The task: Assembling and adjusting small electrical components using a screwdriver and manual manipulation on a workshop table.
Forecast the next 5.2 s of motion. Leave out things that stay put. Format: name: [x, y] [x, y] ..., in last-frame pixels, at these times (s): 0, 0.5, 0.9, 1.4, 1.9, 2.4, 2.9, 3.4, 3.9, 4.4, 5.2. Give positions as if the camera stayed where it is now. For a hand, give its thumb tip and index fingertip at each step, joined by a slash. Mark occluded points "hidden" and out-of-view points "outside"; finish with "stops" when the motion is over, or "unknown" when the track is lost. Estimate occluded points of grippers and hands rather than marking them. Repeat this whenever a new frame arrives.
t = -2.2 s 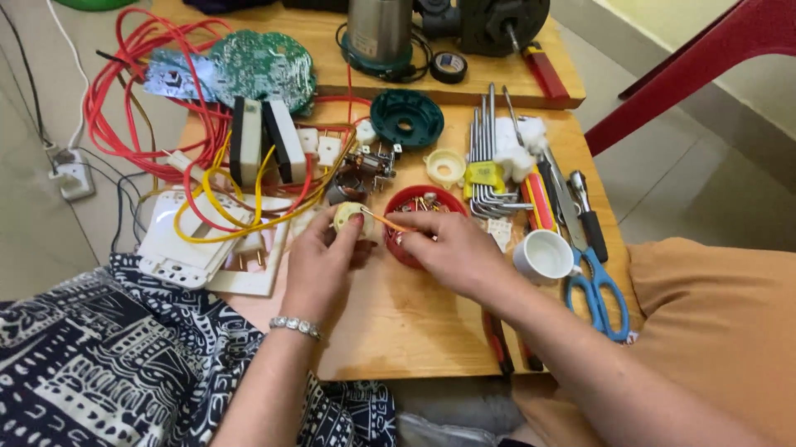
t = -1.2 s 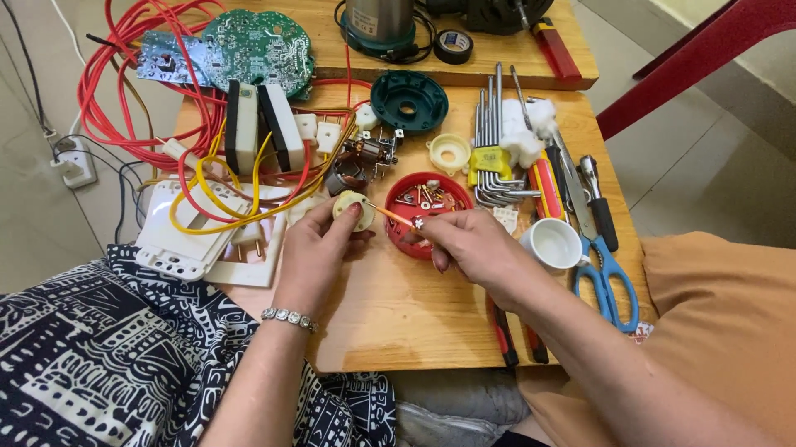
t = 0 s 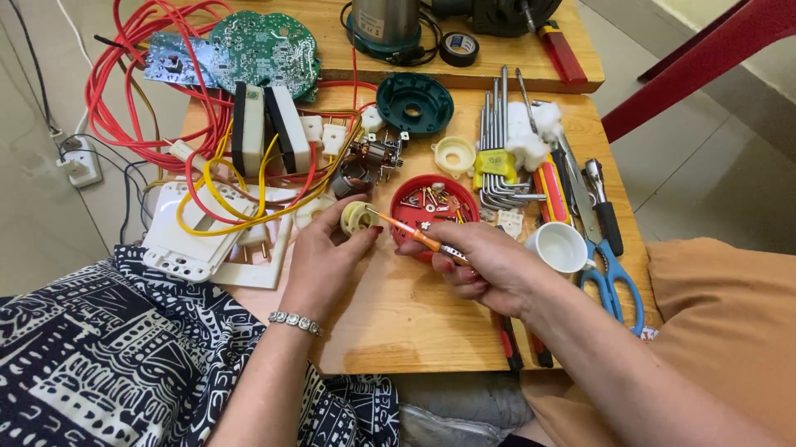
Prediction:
small orange screwdriver: [420, 237] [424, 238] [410, 237] [400, 235] [398, 226] [403, 226] [407, 219] [399, 222] [401, 224] [419, 227] [412, 232]
left hand: [377, 235]/[361, 196] [378, 231]/[369, 196] [366, 226]/[367, 194] [361, 227]/[360, 195] [362, 229]/[361, 199] [367, 230]/[361, 199] [361, 216]/[357, 211] [362, 214]/[360, 209] [366, 216]/[358, 208] [372, 219]/[362, 202] [335, 194]/[359, 187]
right hand: [425, 231]/[405, 248] [428, 230]/[407, 245] [414, 231]/[394, 243] [410, 236]/[391, 244] [407, 240]/[404, 243] [409, 235]/[402, 225] [423, 231]/[412, 242] [417, 235]/[405, 244] [411, 238]/[405, 241] [418, 235]/[413, 222] [412, 227]/[414, 246]

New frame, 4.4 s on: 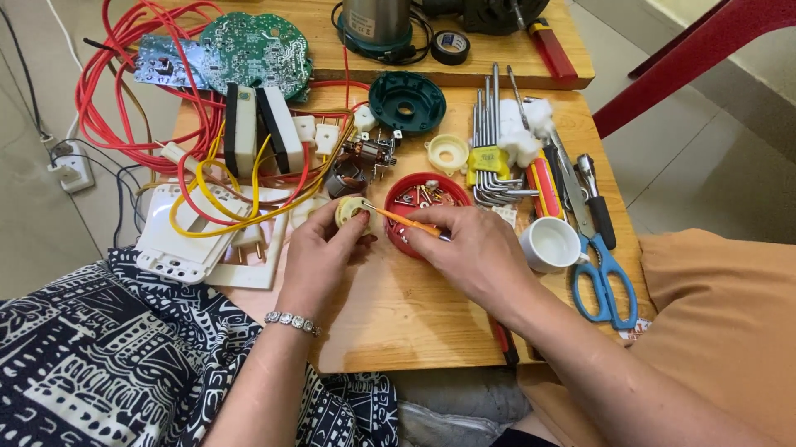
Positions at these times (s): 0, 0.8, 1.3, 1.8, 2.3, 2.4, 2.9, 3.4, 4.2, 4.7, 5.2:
round cream plastic component: [353, 212] [352, 215] [340, 225] [343, 233] [343, 227] [342, 228] [345, 237] hidden hidden hidden [341, 234]
small orange screwdriver: [413, 225] [407, 230] [396, 231] [396, 233] [392, 233] [393, 233] [396, 244] [405, 256] [380, 244] [386, 247] [393, 240]
left hand: [367, 218]/[357, 201] [329, 193]/[353, 187] [320, 192]/[359, 205] [340, 199]/[360, 213] [338, 190]/[349, 205] [335, 196]/[346, 205] [343, 211]/[351, 222] [353, 220]/[370, 244] [347, 240]/[348, 239] [349, 245]/[348, 242] [334, 203]/[368, 231]
right hand: [412, 233]/[407, 220] [406, 225]/[409, 244] [408, 232]/[401, 245] [410, 232]/[403, 245] [405, 232]/[397, 243] [406, 232]/[396, 243] [405, 240]/[387, 251] [410, 254]/[390, 270] [395, 256]/[389, 266] [399, 259]/[394, 255] [398, 255]/[391, 243]

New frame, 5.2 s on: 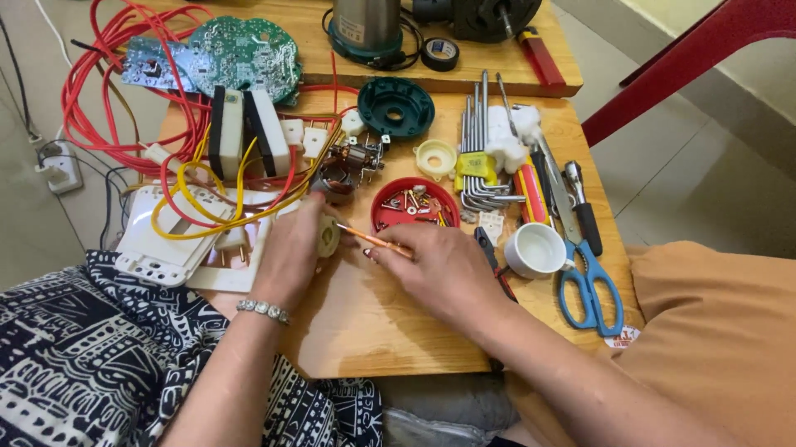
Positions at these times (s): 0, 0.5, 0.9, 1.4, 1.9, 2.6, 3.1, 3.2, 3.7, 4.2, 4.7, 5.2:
round cream plastic component: [328, 236] [331, 227] [338, 232] [334, 234] [335, 229] [339, 230] [338, 228] [337, 230] [335, 235] [335, 234] [346, 224] [359, 222]
small orange screwdriver: [379, 242] [389, 222] [377, 241] [366, 254] [377, 273] [383, 269] [377, 265] [376, 267] [370, 261] [358, 243] [385, 222] [406, 204]
left hand: [320, 204]/[356, 232] [318, 200]/[343, 195] [323, 210]/[342, 197] [319, 211]/[338, 204] [317, 204]/[337, 201] [320, 205]/[346, 202] [333, 210]/[359, 216] [331, 212]/[358, 218] [323, 208]/[351, 221] [321, 209]/[350, 219] [348, 212]/[356, 186] [346, 196]/[351, 198]
right hand: [383, 257]/[378, 245] [402, 238]/[388, 223] [395, 252]/[381, 252] [383, 257]/[369, 267] [383, 260]/[372, 274] [387, 255]/[355, 263] [390, 261]/[362, 261] [387, 259]/[359, 259] [375, 254]/[356, 273] [375, 257]/[367, 251] [403, 235]/[392, 231] [414, 219]/[408, 216]

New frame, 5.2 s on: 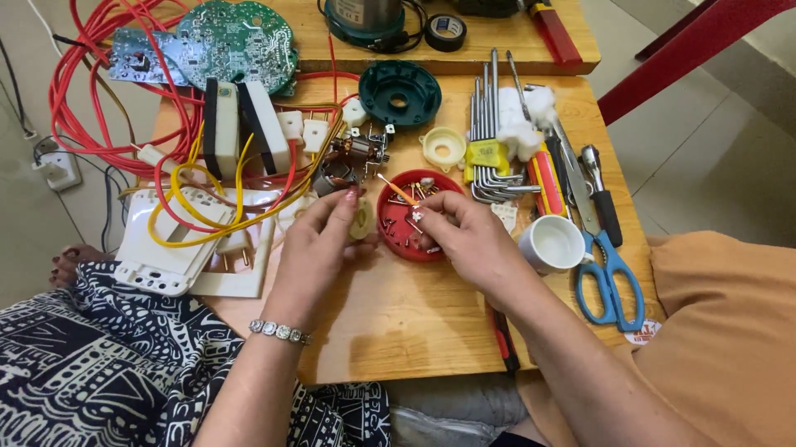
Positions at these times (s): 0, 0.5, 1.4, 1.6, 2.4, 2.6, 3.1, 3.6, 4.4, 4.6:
round cream plastic component: [361, 220] [362, 204] [384, 210] [386, 208] [384, 223] [385, 222] [384, 210] [381, 211] [367, 205] [368, 212]
left hand: [346, 193]/[352, 194] [339, 189]/[361, 194] [357, 200]/[374, 199] [373, 205]/[373, 196] [380, 202]/[380, 199] [380, 203]/[381, 203] [366, 196]/[376, 197] [373, 203]/[372, 192] [377, 212]/[364, 185] [378, 221]/[348, 201]
right hand: [419, 215]/[412, 212] [418, 217]/[407, 214] [404, 219]/[407, 212] [384, 228]/[397, 186] [382, 232]/[399, 210] [386, 227]/[399, 210] [397, 216]/[397, 203] [395, 223]/[394, 201] [417, 231]/[411, 224] [422, 231]/[411, 228]

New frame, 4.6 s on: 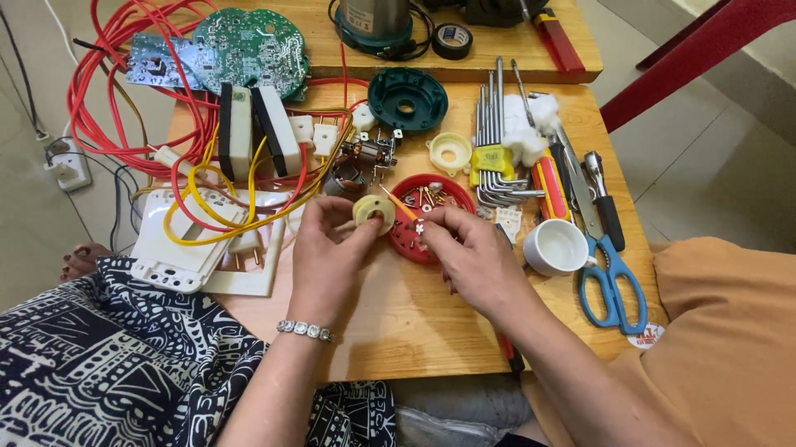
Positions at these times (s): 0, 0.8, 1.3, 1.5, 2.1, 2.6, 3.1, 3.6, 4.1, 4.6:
round cream plastic component: [373, 214] [364, 225] [361, 224] [359, 222] [357, 215] [362, 218] stops
small orange screwdriver: [409, 214] [396, 234] [392, 234] [394, 234] [404, 228] [434, 219] [451, 225] stops
left hand: [383, 222]/[354, 202] [369, 219]/[357, 215] [367, 220]/[355, 205] [369, 222]/[357, 203] [370, 227]/[357, 198] [366, 213]/[350, 205] [372, 218]/[357, 208] stops
right hand: [427, 231]/[415, 229] [421, 246]/[405, 231] [414, 248]/[401, 234] [418, 248]/[404, 235] [426, 237]/[415, 227] [434, 227]/[435, 210] [489, 202]/[497, 184] [542, 188]/[570, 177] [538, 178]/[562, 170] [538, 174]/[563, 171]

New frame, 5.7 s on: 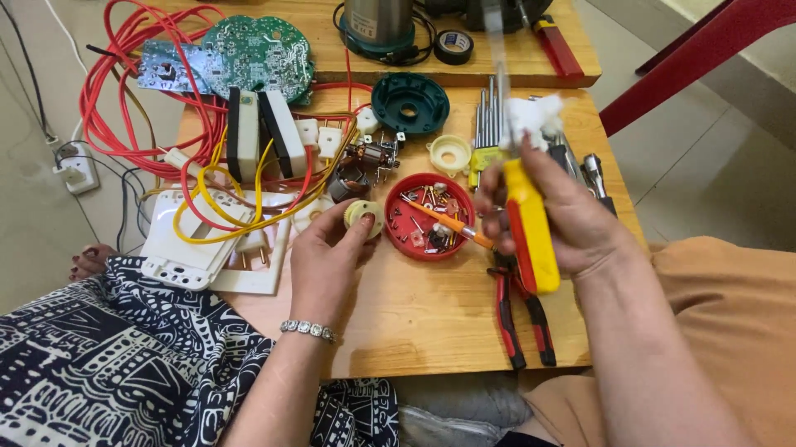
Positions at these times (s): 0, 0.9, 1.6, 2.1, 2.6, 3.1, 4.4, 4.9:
large red and yellow screwdriver: [524, 199] [541, 371] [502, 358] [501, 354] [516, 363] [502, 373] [423, 262] [428, 253]
left hand: [368, 221]/[360, 202] [361, 219]/[349, 194] [367, 220]/[355, 202] [367, 227]/[358, 197] [365, 228]/[358, 194] [362, 234]/[360, 203] [366, 232]/[362, 200] [351, 209]/[343, 200]
right hand: [526, 137]/[488, 185] [465, 287]/[438, 259] [438, 282]/[418, 258] [440, 281]/[419, 258] [435, 279]/[397, 255] [427, 290]/[393, 271] [418, 273]/[417, 282] [441, 259]/[430, 264]

